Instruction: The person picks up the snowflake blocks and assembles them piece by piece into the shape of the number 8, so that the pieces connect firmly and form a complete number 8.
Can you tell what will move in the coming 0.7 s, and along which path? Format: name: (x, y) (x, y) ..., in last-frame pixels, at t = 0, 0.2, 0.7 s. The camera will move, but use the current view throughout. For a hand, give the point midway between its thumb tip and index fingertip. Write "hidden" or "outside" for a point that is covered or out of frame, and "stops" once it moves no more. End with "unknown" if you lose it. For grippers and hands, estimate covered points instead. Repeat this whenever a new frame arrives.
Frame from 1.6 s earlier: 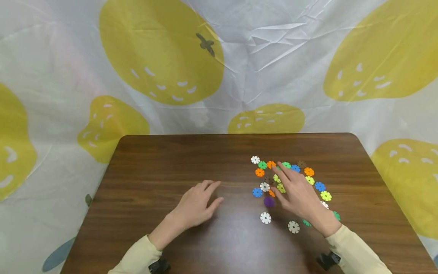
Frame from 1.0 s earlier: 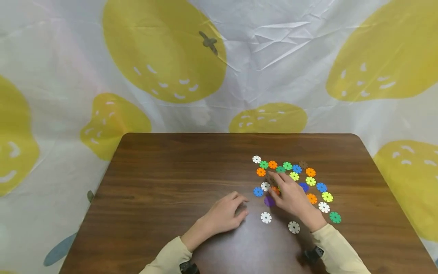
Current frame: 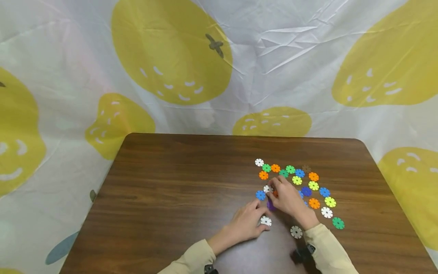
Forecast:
white snowflake block: (266, 221) (261, 220) (243, 206)
left hand: (269, 218) (264, 217) (244, 199)

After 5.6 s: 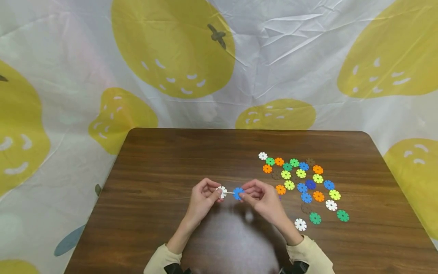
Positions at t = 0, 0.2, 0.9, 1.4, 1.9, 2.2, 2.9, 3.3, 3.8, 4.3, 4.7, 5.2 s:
white snowflake block: (222, 193) (221, 194) (219, 187) (221, 184) (219, 182) (218, 181) (216, 179) (215, 178) (217, 177) (223, 178) stops
white snowflake block: (229, 193) (228, 195) (227, 192) (227, 190) (225, 189) (223, 189) (220, 188) (220, 186) (221, 185) (228, 185) stops
blue snowflake block: (239, 194) (237, 196) (234, 196) (233, 195) (231, 196) (227, 196) (226, 195) (224, 193) (225, 192) (232, 192) stops
purple snowflake block: hidden (276, 198) (276, 198) (276, 198) (276, 198) (276, 198) (276, 196) (274, 197) (271, 200) (256, 195) (245, 195) (241, 195)
right hand: (242, 191) (241, 194) (239, 195) (239, 193) (239, 193) (255, 189) (273, 191) (272, 193) (271, 196) (261, 193) (250, 193) (245, 194)

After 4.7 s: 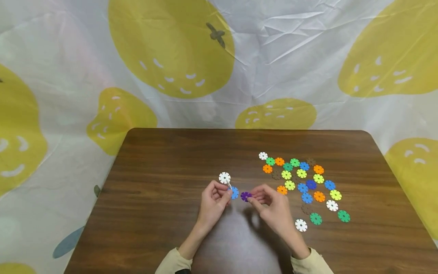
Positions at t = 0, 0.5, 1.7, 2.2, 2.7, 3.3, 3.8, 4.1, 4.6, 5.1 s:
white snowflake block: (224, 178) (224, 179) (221, 175) (208, 170) (206, 169) (211, 168) (214, 169) (216, 170) (217, 171) (221, 173)
white snowflake block: (229, 186) (229, 187) (224, 184) (210, 179) (208, 178) (213, 177) (216, 178) (218, 179) (220, 181) (222, 183)
blue snowflake block: (233, 193) (233, 193) (227, 192) (213, 186) (211, 185) (215, 185) (218, 185) (220, 186) (222, 188) (225, 190)
purple snowflake block: (246, 196) (241, 197) (234, 197) (218, 192) (218, 191) (222, 190) (225, 191) (227, 192) (229, 193) (230, 197)
white snowflake block: (301, 225) (301, 225) (301, 225) (301, 225) (300, 223) (289, 219) (263, 208) (253, 204) (239, 200) (237, 203)
left hand: (232, 188) (232, 189) (226, 187) (213, 182) (211, 181) (215, 180) (218, 181) (220, 182) (222, 183) (224, 188)
right hand: (251, 194) (245, 196) (251, 198) (283, 205) (296, 217) (286, 212) (264, 203) (254, 199) (243, 196) (241, 199)

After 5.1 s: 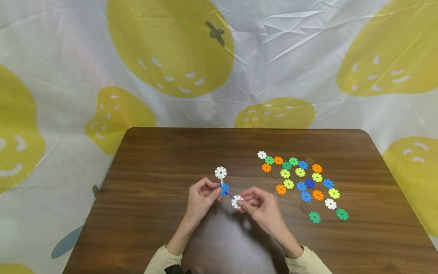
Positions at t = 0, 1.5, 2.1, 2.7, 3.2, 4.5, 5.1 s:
white snowflake block: (220, 172) (230, 171) (227, 169) (219, 169) (223, 168) (225, 168) (227, 166)
blue snowflake block: (224, 190) (223, 186) (221, 184) (218, 185) (218, 184) (220, 184) (220, 181)
white snowflake block: (237, 202) (230, 202) (227, 200) stops
orange snowflake block: (281, 190) (281, 190) (280, 190) (280, 193) (265, 197) (238, 202) (235, 203)
left hand: (223, 187) (229, 197) (227, 196) stops
right hand: (240, 198) (248, 194) (276, 185) (279, 190) (266, 192) (239, 200) (238, 199)

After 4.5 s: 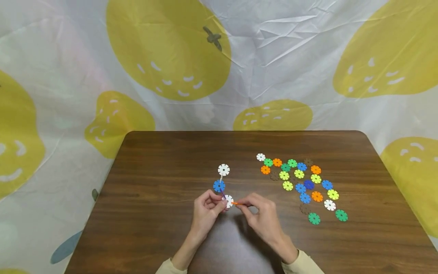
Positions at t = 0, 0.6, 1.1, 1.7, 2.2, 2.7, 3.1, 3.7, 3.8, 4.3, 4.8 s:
white snowflake block: (228, 201) (226, 199) (224, 199) (224, 199) (222, 198) (221, 197) (220, 196) (222, 196) stops
orange snowflake block: (237, 203) (234, 204) (232, 203) (231, 202) (230, 202) (230, 200) (229, 199) (230, 201) stops
yellow snowflake block: (287, 186) (287, 186) (287, 186) (281, 190) (276, 193) (268, 201) (252, 203) (238, 205) stops
left hand: (227, 198) (226, 196) (224, 196) (223, 195) (221, 195) (221, 194) (220, 192) (221, 193) (221, 193) (221, 193) (222, 196)
right hand: (239, 202) (237, 201) (263, 188) (276, 186) (276, 190) (269, 197) (254, 199) (241, 200) stops

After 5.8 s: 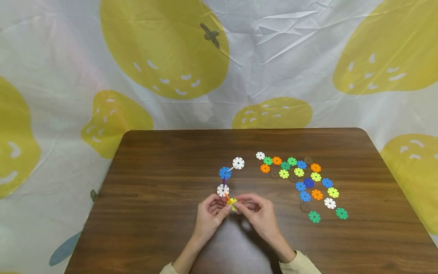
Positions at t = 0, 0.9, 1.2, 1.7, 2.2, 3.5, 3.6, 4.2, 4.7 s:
white snowflake block: (223, 190) (218, 187) (218, 187) (217, 187) (217, 183) (215, 185) (216, 185) (222, 184) (218, 185)
brown snowflake block: (274, 174) (274, 174) (274, 175) (271, 188) (261, 196) (235, 204) (235, 204) (240, 205) (235, 205)
right hand: (237, 199) (264, 179) (271, 176) (269, 184) (263, 192) (236, 199) (236, 200) (242, 198) (272, 176)

